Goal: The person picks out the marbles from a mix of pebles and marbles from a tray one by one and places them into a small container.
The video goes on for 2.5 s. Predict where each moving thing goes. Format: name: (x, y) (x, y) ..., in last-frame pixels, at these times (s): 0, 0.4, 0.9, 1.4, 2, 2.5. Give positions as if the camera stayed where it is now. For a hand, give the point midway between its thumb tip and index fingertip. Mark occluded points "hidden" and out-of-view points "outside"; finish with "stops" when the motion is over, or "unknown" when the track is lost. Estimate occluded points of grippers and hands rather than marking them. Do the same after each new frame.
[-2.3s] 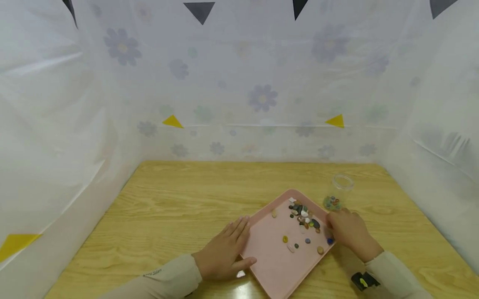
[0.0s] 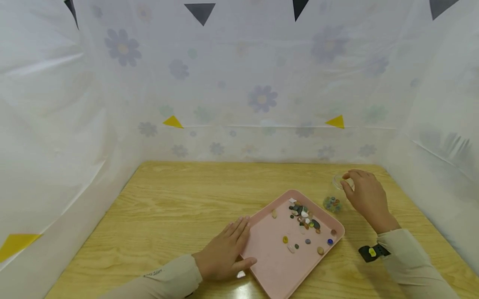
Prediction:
right hand: (346, 182) (345, 182) (345, 182) (341, 183) (319, 214) unknown

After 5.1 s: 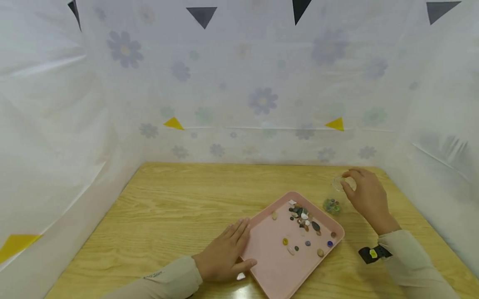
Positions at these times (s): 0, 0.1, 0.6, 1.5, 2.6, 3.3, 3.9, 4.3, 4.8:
right hand: (344, 181) (346, 181) (346, 182) (345, 183) (331, 208) (330, 232) (329, 230) (328, 228) unknown

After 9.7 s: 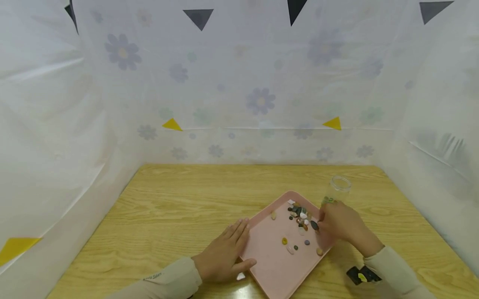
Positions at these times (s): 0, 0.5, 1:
right hand: (323, 225) (334, 189) unknown

